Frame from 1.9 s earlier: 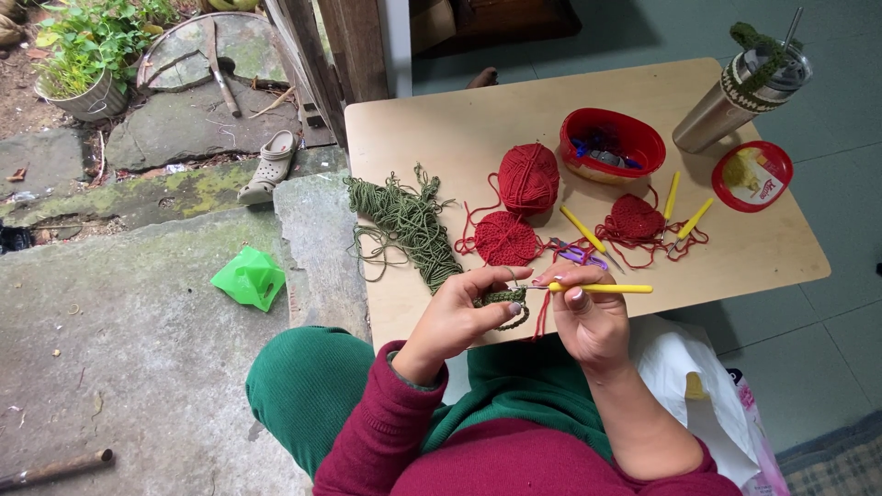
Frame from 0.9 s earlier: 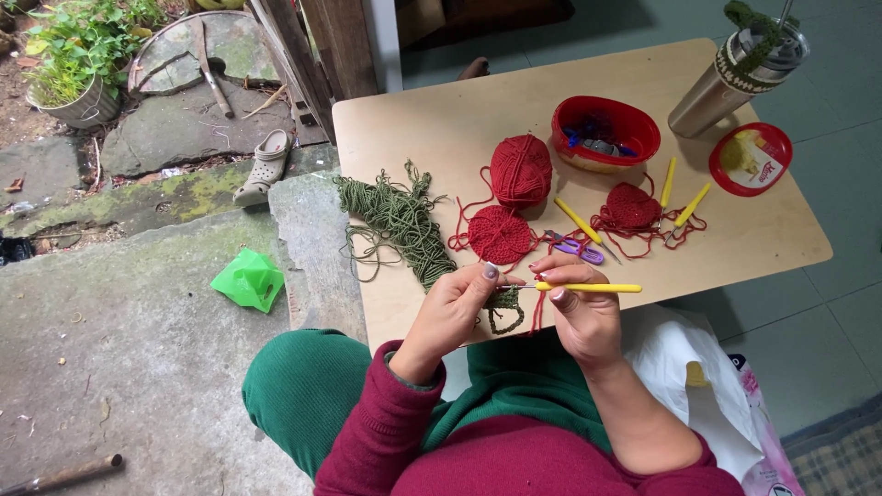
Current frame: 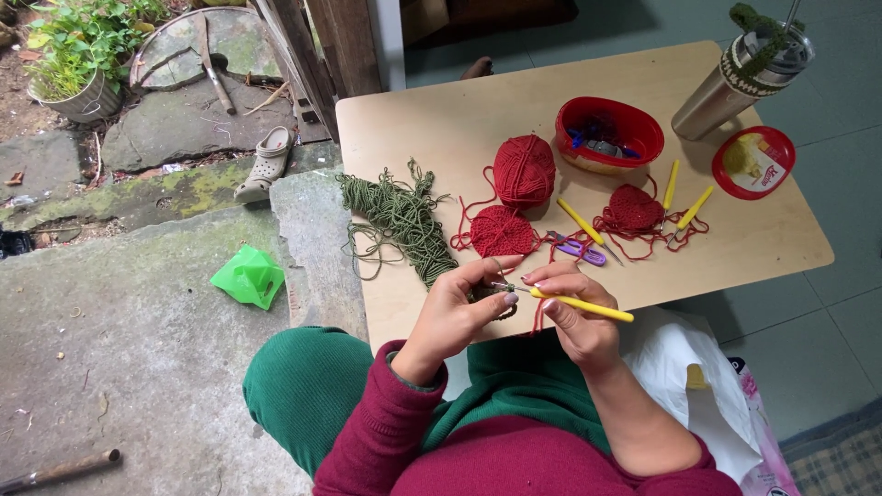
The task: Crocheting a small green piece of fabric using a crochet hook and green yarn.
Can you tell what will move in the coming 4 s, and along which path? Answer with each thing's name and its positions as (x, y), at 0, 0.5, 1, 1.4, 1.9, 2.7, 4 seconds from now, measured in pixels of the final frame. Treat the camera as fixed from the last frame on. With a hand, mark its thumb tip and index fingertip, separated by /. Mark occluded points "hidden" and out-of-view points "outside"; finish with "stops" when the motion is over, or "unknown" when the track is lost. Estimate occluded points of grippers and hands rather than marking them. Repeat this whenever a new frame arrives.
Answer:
yellow crochet hook: (565, 300) (557, 325) (575, 313) (582, 311) (585, 317) (596, 312) (582, 307)
small green crocheted piece: (496, 298) (521, 301) (497, 311) (493, 313) (488, 316) (495, 317) (513, 307)
left hand: (522, 303)/(522, 280) (531, 297)/(524, 251) (514, 303)/(515, 256) (507, 303)/(518, 262) (493, 309)/(520, 277) (509, 307)/(523, 289) (540, 314)/(537, 289)
right hand: (548, 302)/(540, 291) (533, 311)/(524, 307) (562, 319)/(548, 309) (575, 321)/(559, 314) (569, 322)/(553, 322) (581, 313)/(563, 309) (574, 309)/(558, 306)

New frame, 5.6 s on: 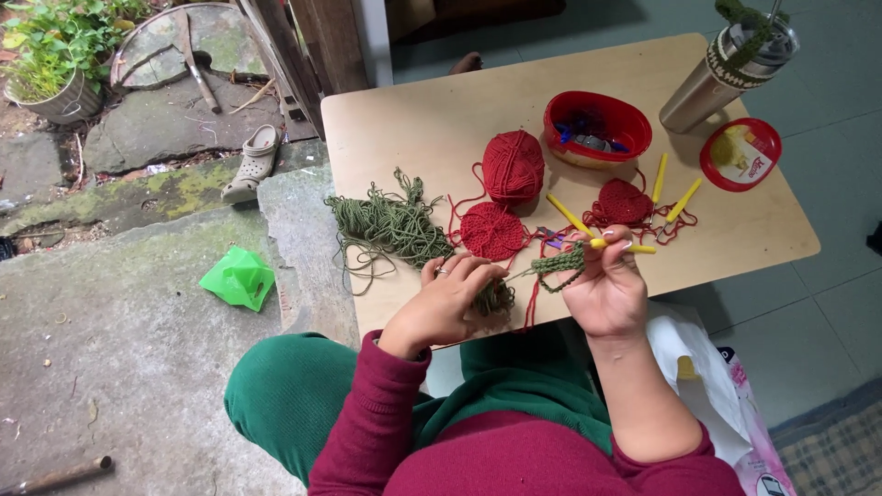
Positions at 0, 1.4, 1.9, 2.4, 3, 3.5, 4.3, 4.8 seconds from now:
yellow crochet hook: (611, 247) hidden hidden hidden (575, 234) (574, 245) (520, 245) (514, 244)
small green crocheted piece: (558, 266) hidden hidden outside (516, 259) (518, 268) (454, 255) (447, 253)
green yarn skein: (407, 234) (398, 232) (388, 229) stops
left hand: (490, 330)/(504, 276) (483, 298)/(496, 237) (571, 231)/(577, 228) (433, 217)/(476, 200) (488, 235)/(498, 234) (505, 271)/(504, 259) (467, 266)/(458, 209) (460, 260)/(451, 201)

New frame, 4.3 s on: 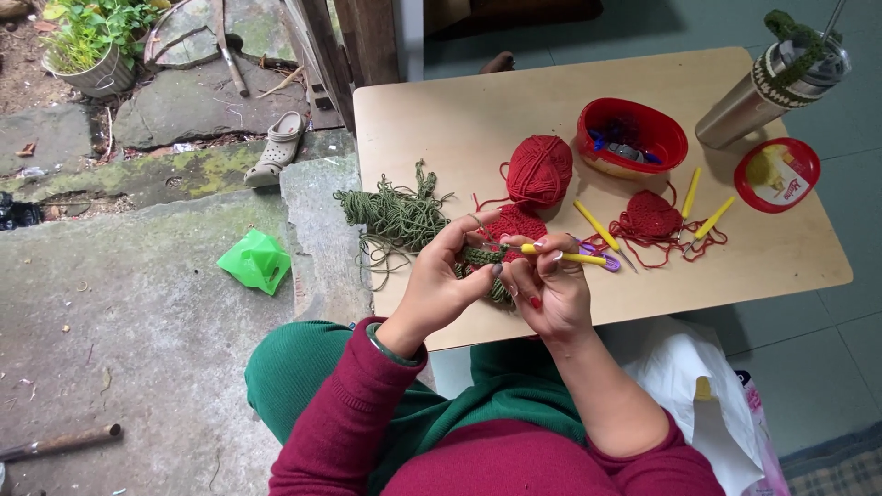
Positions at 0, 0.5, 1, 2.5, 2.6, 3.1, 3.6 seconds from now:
yellow crochet hook: (549, 252) (544, 252) (547, 255) (533, 272) (533, 273) (535, 294) (560, 299)
small green crocheted piece: (481, 258) (475, 255) (481, 259) (475, 271) (475, 273) (481, 271) (493, 286)
left hand: (494, 269)/(489, 211) (489, 263)/(485, 203) (480, 282)/(487, 211) (488, 276)/(477, 222) (489, 279)/(477, 222) (488, 268)/(476, 221) (493, 284)/(487, 225)
right hand: (558, 253)/(545, 252) (554, 251)/(541, 250) (555, 256)/(540, 253) (526, 276)/(514, 271) (524, 278)/(512, 273) (510, 283)/(506, 278) (542, 301)/(546, 297)

